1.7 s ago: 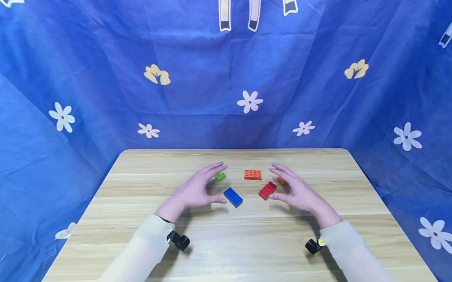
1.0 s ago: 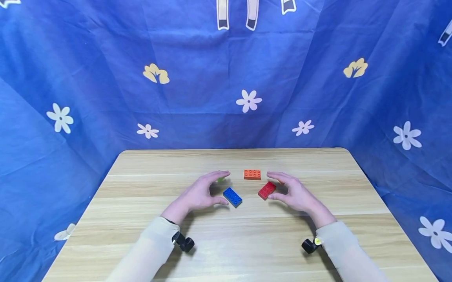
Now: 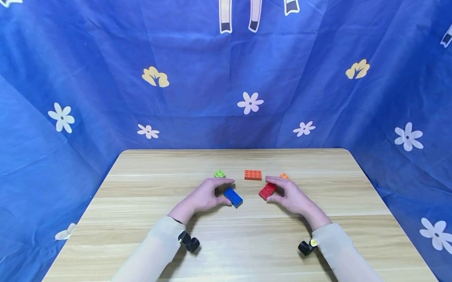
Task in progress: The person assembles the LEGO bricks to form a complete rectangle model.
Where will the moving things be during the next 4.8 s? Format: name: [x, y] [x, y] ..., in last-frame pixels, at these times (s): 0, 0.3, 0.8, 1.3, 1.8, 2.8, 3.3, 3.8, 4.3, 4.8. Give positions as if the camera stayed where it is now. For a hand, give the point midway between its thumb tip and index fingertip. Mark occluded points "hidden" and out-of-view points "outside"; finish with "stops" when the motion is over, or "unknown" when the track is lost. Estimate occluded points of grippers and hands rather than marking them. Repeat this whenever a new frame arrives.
red 2x4 brick: [268, 191] [267, 191] [267, 192] [266, 194] [266, 196] [264, 200] [263, 201] [261, 203] [259, 203] [256, 203]
left hand: [221, 193] [222, 195] [222, 197] [221, 198] [221, 201] [220, 203] [220, 205] [222, 207] stops
right hand: [254, 190] [254, 190] [256, 192] [255, 194] [255, 197] [253, 201] [251, 203] [249, 204] [248, 204] [244, 204]

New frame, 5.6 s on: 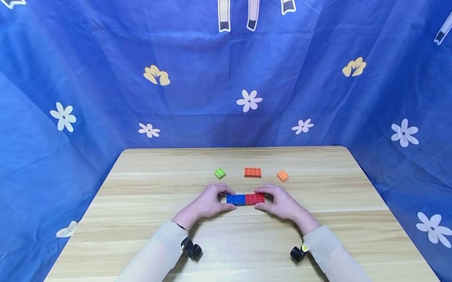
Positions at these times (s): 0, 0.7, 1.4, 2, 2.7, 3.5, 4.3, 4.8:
orange 2x4 brick: [253, 172] [253, 172] [253, 172] [253, 173] [252, 172] [251, 176] [249, 185] [248, 193]
right hand: [243, 200] [247, 183] [244, 173] [241, 173] [240, 172] [238, 177] [236, 186] [234, 194]

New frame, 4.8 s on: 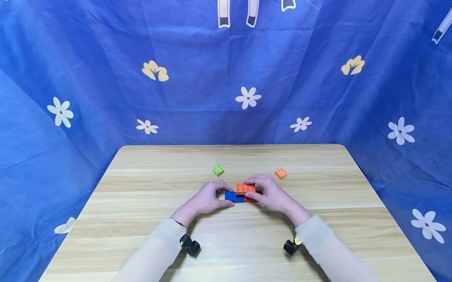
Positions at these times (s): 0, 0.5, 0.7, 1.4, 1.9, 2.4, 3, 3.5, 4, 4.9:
left hand: [222, 199] [222, 200] [222, 200] [224, 198] [231, 194] stops
right hand: [232, 190] [231, 194] [231, 195] [231, 196] [232, 194] [232, 194] [232, 194] [239, 188] [256, 172] [267, 171]

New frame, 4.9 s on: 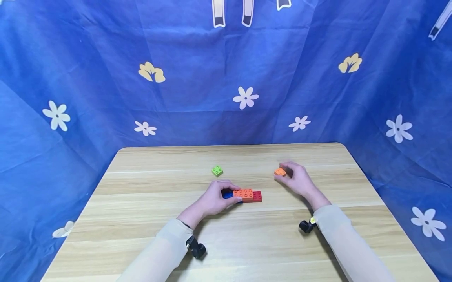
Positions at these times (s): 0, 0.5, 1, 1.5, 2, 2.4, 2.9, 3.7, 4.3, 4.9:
light orange 2x2 brick: [280, 172] [279, 171] [276, 172] [270, 174] [263, 182] [261, 187] [257, 192] stops
left hand: [230, 195] [230, 196] [230, 196] [230, 196] [230, 195] [230, 196] [230, 195] [230, 196] [230, 195] [223, 182]
right hand: [266, 171] [267, 172] [264, 172] [257, 175] [250, 183] [247, 189] [245, 194] stops

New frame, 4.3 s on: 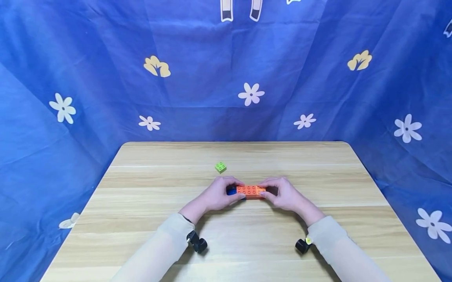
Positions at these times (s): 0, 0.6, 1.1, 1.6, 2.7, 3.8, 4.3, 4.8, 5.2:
lime green 2x2 brick: [220, 168] [220, 168] [220, 168] [220, 168] [220, 164] [231, 187] [232, 191] stops
left hand: [233, 192] [227, 179] [218, 166] [212, 165] [211, 163] [222, 189] [224, 193] stops

